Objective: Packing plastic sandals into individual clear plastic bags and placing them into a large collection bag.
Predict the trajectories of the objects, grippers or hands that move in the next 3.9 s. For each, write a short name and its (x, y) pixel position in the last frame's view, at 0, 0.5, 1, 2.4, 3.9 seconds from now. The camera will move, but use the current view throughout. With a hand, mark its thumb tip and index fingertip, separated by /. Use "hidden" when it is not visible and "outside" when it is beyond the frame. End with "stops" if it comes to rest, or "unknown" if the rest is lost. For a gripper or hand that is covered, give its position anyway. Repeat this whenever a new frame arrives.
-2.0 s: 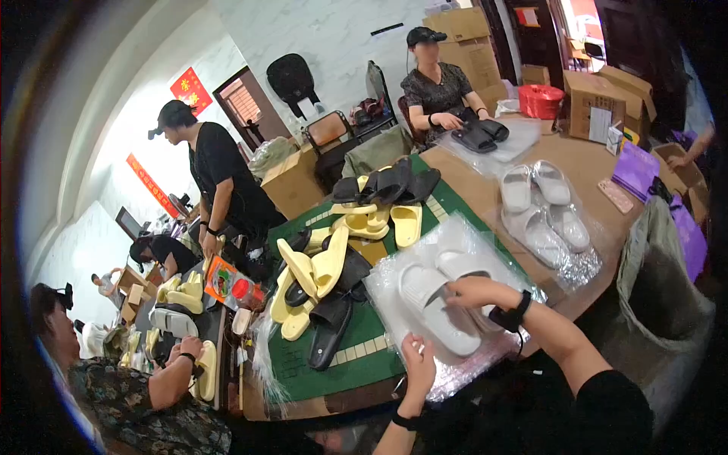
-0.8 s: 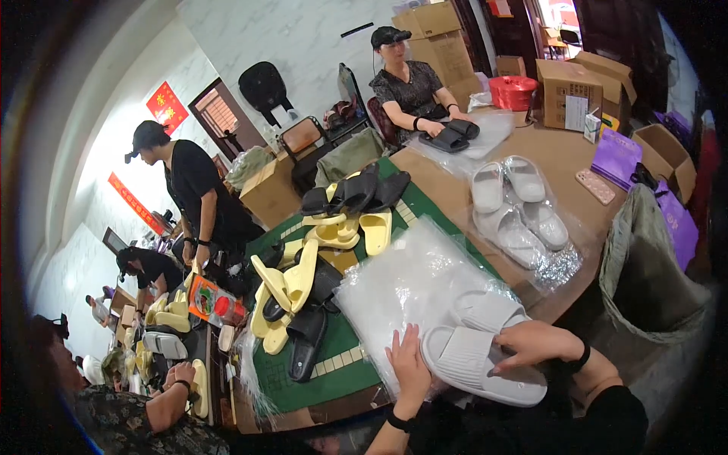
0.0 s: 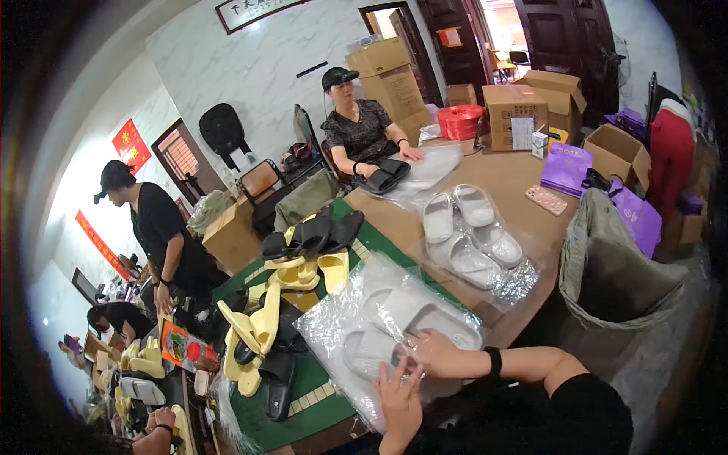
pair of white sandals: (407, 339) (382, 349) (412, 232) (451, 218) (451, 218)
clear plastic bag: (384, 324) (376, 330) (401, 235) (452, 219) (452, 219)
pair of black sandals: (280, 366) (280, 366) (280, 366) (237, 350) (394, 312)
left hand: (417, 383)/(423, 368) (400, 372)/(402, 362) (334, 372)/(316, 359) (247, 373)/(250, 374) (423, 387)/(416, 371)
right hand: (411, 366)/(403, 347) (424, 393)/(397, 376) (421, 229)/(418, 221) (419, 389)/(408, 380) (380, 291)/(382, 279)

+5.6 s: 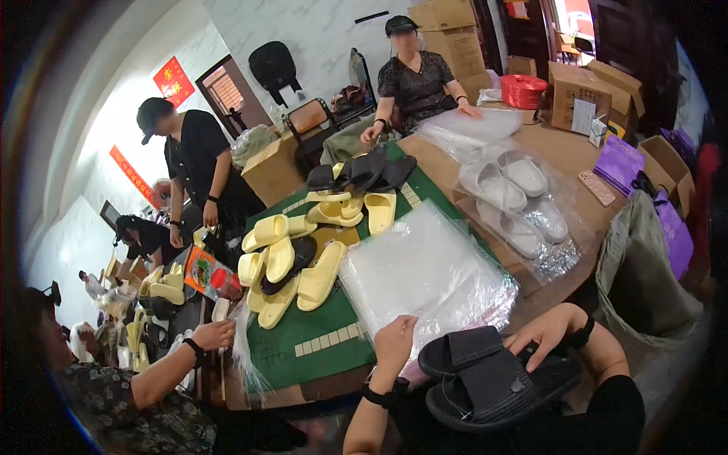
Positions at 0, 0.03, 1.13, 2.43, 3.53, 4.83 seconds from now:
pair of black sandals: (491, 375) (492, 375) (435, 272) (466, 193) stops
clear plastic bag: (427, 284) (427, 284) (432, 280) (466, 196) stops
yellow sandal: (321, 275) (321, 275) (321, 275) (323, 276) (291, 208) (377, 222)
yellow sandal: hidden hidden hidden (268, 232) (270, 249) (393, 280)
left hand: (415, 319)/(412, 319) (415, 319)/(411, 318) (477, 347)/(492, 324) (329, 294)/(304, 291) (268, 263)/(271, 254) (381, 366)/(374, 351)
right hand: (529, 371)/(510, 374) (529, 371)/(510, 374) (429, 290)/(426, 269) (503, 232)/(502, 211) (444, 357)/(437, 347) (500, 336)/(487, 323)

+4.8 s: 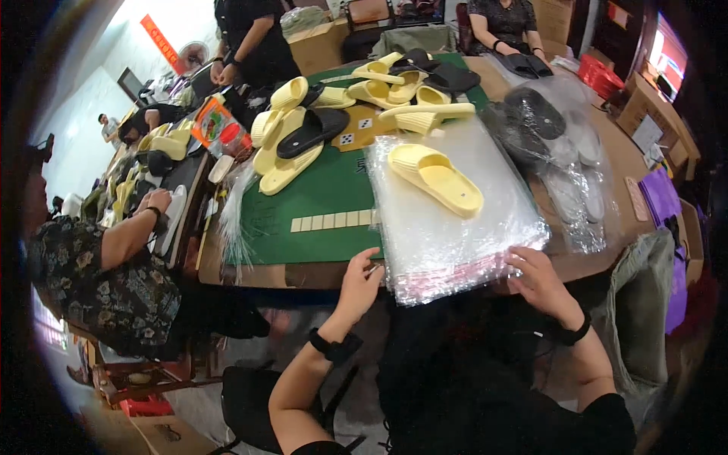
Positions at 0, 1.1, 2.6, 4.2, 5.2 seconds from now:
pair of white sandals: (572, 131) (572, 131) (573, 133) (659, 104) (643, 321)
clear plastic bag: (572, 131) (572, 131) (572, 132) (658, 101) (649, 324)
pair of black sandals: (526, 125) (526, 125) (526, 125) (526, 125) (619, 280)
clear plastic bag: (526, 127) (526, 127) (526, 127) (526, 127) (620, 289)
left hand: (382, 269)/(378, 250) (370, 247)/(362, 229) (535, 200)/(510, 157) (634, 130)/(644, 126) (651, 304)/(648, 304)
right hand: (515, 282)/(510, 262) (513, 240)/(522, 229) (571, 177)/(585, 169) (629, 133)/(637, 128) (661, 340)/(660, 335)

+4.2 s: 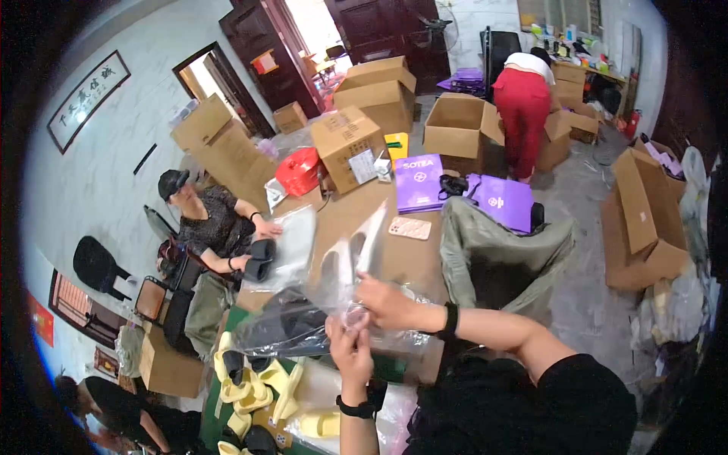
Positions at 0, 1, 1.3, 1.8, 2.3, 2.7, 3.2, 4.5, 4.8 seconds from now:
pair of white sandals: (353, 259) (500, 310) (504, 304) (506, 291) hidden hidden hidden hidden hidden
clear plastic bag: (350, 267) (505, 307) (509, 300) (506, 291) hidden hidden hidden hidden hidden
pair of black sandals: (287, 324) (469, 267) (489, 260) (477, 286) hidden hidden hidden hidden hidden
clear plastic bag: (284, 326) (486, 253) (497, 252) (485, 277) hidden hidden hidden hidden hidden
bagged pair of white sandals: (378, 309) (378, 309) (378, 309) (378, 309) (378, 309) (373, 306) (441, 291) (510, 290) (490, 285)
left hand: (363, 330)/(365, 315) (496, 284)/(496, 277) (476, 329)/(479, 323) (470, 341)/(465, 344) (465, 343)/(462, 344) (463, 346)/(460, 343) (461, 344)/(462, 339) (464, 344)/(469, 341) (467, 340)/(469, 339)
right hand: (363, 311)/(362, 305) (533, 257)/(529, 255) (542, 262)/(544, 265) (517, 294)/(522, 290) (474, 317)/(467, 312) (421, 308)/(410, 296) (483, 252)/(468, 255) (528, 234)/(517, 241) (515, 239)/(503, 240)

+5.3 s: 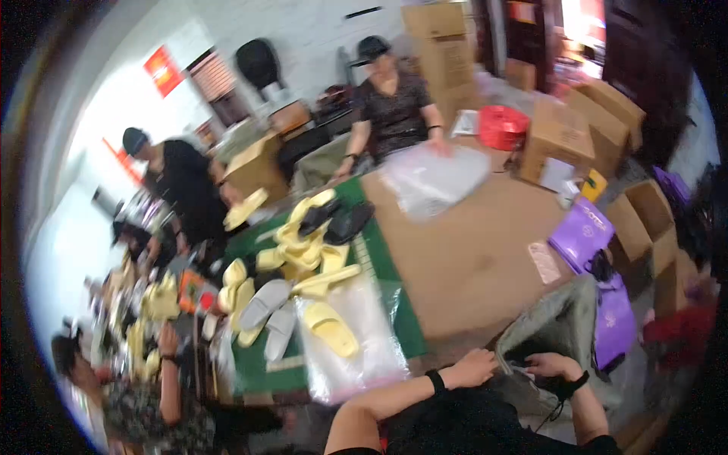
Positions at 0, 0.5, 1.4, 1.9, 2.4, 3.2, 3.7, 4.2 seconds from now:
left hand: (489, 376)/(493, 367) outside outside (309, 451)/(317, 449) (299, 436)/(301, 426) (299, 416)/(300, 414) outside (290, 450)/(291, 450)
right hand: (524, 373)/(526, 363) (421, 365)/(415, 354) (373, 328)/(376, 320) (355, 334)/(358, 329) (362, 404)/(365, 401) (402, 403)/(400, 400) (399, 400)/(399, 397) (373, 412)/(376, 408)

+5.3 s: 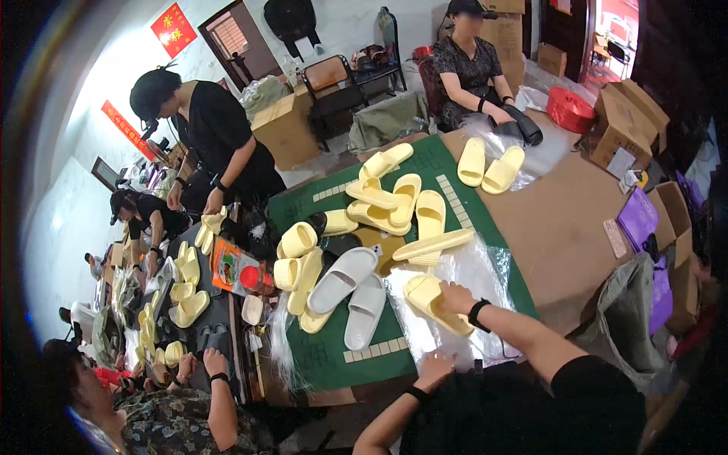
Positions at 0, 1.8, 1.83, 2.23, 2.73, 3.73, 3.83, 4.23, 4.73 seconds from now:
yellow sandal: (432, 247) (483, 288) (481, 287) (486, 283) (486, 283) (486, 283) (486, 283) (486, 283) (483, 271)
yellow sandal: (438, 305) (439, 317) (439, 317) (447, 316) (462, 322) (462, 322) (462, 322) (462, 322) (450, 306)
left hand: (452, 365)/(454, 353) (438, 345)/(432, 336) (439, 349)/(434, 339) (443, 357)/(452, 348) (480, 340)/(486, 322) (413, 277)/(433, 286) (414, 270)/(437, 277) (440, 295)/(442, 285) (445, 354)/(452, 340)
right hand: (445, 300)/(446, 286) (472, 314)/(471, 302) (473, 313)/(472, 302) (459, 291)/(453, 281) (462, 274)/(461, 273) (462, 305)/(459, 285) (436, 369)/(422, 340) (428, 375)/(424, 346) (454, 284)/(453, 275)

